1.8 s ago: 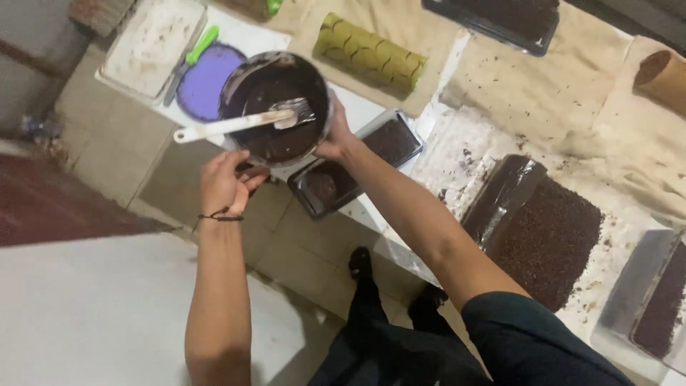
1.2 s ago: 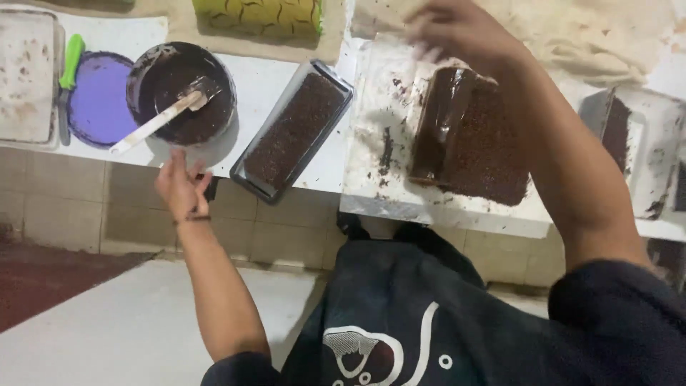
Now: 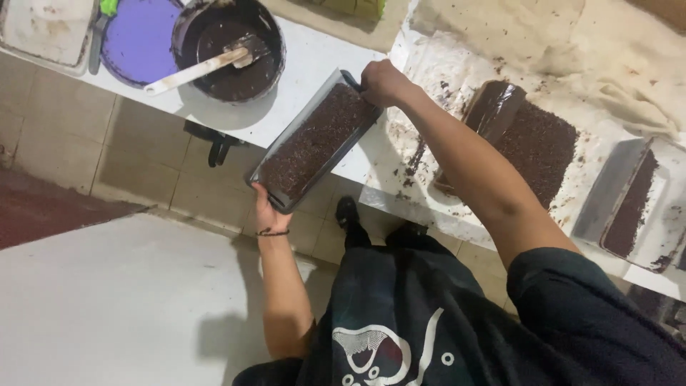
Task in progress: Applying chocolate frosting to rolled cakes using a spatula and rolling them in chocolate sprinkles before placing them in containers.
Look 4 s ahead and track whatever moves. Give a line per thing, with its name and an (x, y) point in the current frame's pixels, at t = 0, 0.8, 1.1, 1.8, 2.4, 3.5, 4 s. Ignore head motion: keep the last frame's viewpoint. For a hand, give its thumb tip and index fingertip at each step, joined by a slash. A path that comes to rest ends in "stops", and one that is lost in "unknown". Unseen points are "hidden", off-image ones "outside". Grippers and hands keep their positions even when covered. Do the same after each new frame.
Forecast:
black tray holding a sprinkle-coated roll cake: (316, 140) (502, 6) outside outside outside stops
left hand: (254, 183)/(275, 162) outside outside outside outside (206, 132)/(222, 137) (385, 115)/(375, 102)
right hand: (365, 93)/(368, 97) (580, 26)/outside (608, 25)/outside (545, 1)/(539, 4) outside (296, 44)/(303, 54) (536, 183)/(547, 153)

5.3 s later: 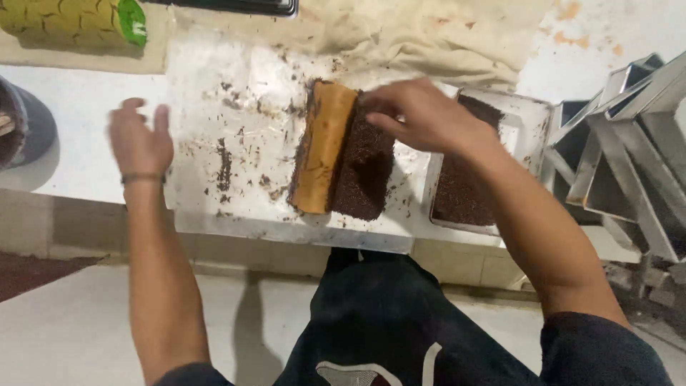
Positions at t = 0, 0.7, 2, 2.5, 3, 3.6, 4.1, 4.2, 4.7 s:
chocolate-frosted roll cake: (323, 147) (325, 153) (374, 165) (297, 151) (274, 142) stops
left hand: (161, 106)/(146, 105) (346, 183)/(309, 179) (391, 207)/(380, 196) (272, 178)/(272, 165) (235, 167)/(247, 192) (401, 209)/(394, 186) (347, 195)/(323, 170) (363, 209)/(347, 192) (352, 177)/(340, 145)
right hand: (369, 121)/(359, 108) (362, 145)/(313, 128) (415, 156)/(394, 148) (268, 122)/(265, 104) (228, 94)/(230, 73) (389, 119)/(412, 104) (319, 139)/(330, 110) (321, 141)/(335, 113) (336, 150)/(341, 128)

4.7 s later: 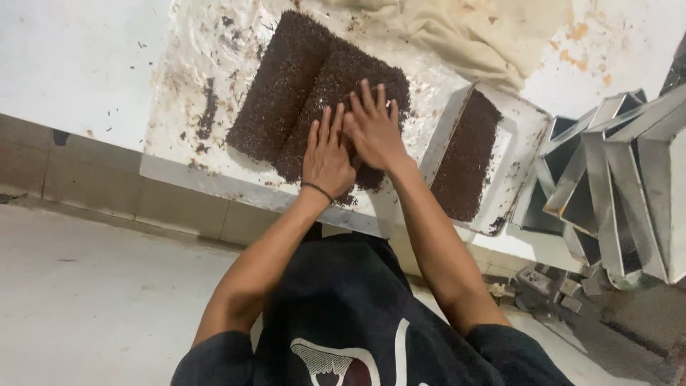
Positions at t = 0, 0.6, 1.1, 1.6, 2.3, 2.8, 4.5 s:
chocolate-frosted roll cake: (279, 87) (279, 87) (279, 87) (279, 87) (279, 87) (279, 87) (302, 114)
chocolate-smeared translucent sheet: (298, 107) (298, 107) (298, 107) (298, 107) (306, 115) (300, 109) (310, 121)
left hand: (354, 151)/(347, 114) (381, 168)/(367, 130) (353, 151)/(368, 120) (375, 117)/(372, 95) (275, 197)/(274, 198) (275, 220)/(270, 205) (278, 161)/(280, 158)
right hand: (345, 119)/(350, 96) (374, 130)/(373, 120) (395, 149)/(377, 147) (422, 118)/(376, 111) (358, 223)/(363, 220) (352, 244)/(362, 230) unknown

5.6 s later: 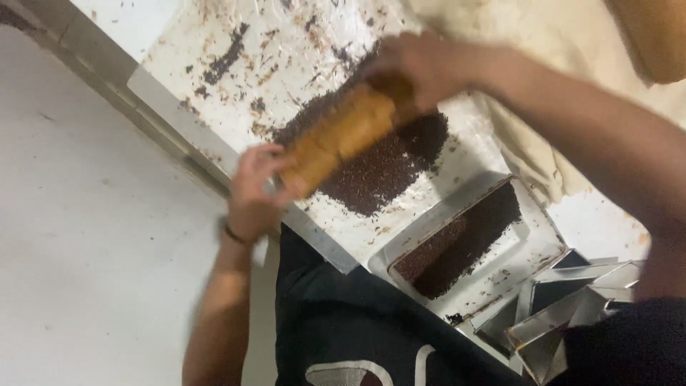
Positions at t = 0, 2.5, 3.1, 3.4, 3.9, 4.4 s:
chocolate-frosted roll cake: (338, 134) (285, 45) stops
left hand: (299, 176)/(294, 160) outside outside outside outside outside
right hand: (390, 117)/(364, 87) (312, 210)/(342, 217) outside outside outside outside

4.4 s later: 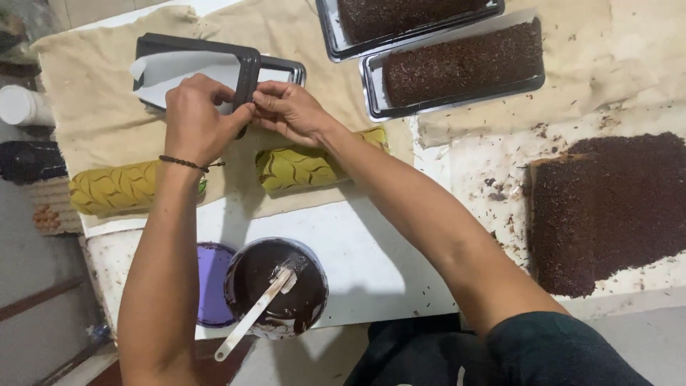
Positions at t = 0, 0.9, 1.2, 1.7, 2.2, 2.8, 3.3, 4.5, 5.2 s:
black plastic tray with white paper liner: (198, 73) (182, 72) (183, 64) (184, 71) (190, 82) (205, 86) (218, 88) (228, 85) (346, 154)
stack of black plastic trays with liners: (241, 86) (229, 81) (219, 76) (216, 75) (220, 82) (260, 92) stops
left hand: (251, 103)/(234, 100) (211, 99)/(211, 99) (227, 90)/(229, 97) (222, 86)/(237, 100) (241, 96)/(254, 107) (252, 115)/(266, 126) (161, 87)/(170, 97) (144, 77)/(147, 84) unknown
right hand: (257, 94)/(255, 90) (250, 94)/(255, 101) (255, 97)/(257, 100) (263, 93)/(277, 89) (267, 93)/(271, 105) (183, 48)/(233, 41) (185, 64)/(210, 57) (210, 62)/(233, 47) unknown

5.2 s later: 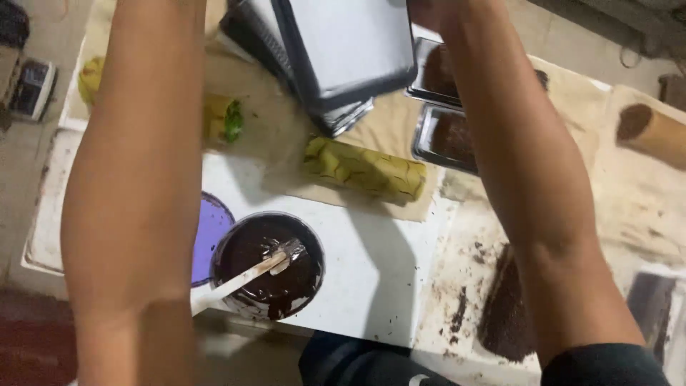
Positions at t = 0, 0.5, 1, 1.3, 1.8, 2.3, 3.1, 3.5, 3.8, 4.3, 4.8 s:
chocolate-frosted roll cake: (509, 302) (509, 302) (509, 302) (509, 302) (509, 302) (509, 302) (527, 298) (526, 294) (554, 299) (561, 301) (534, 300)
black plastic tray with white paper liner: (383, 170) (454, 260) (422, 279) (410, 274) (409, 273) (400, 276) (417, 274) stops

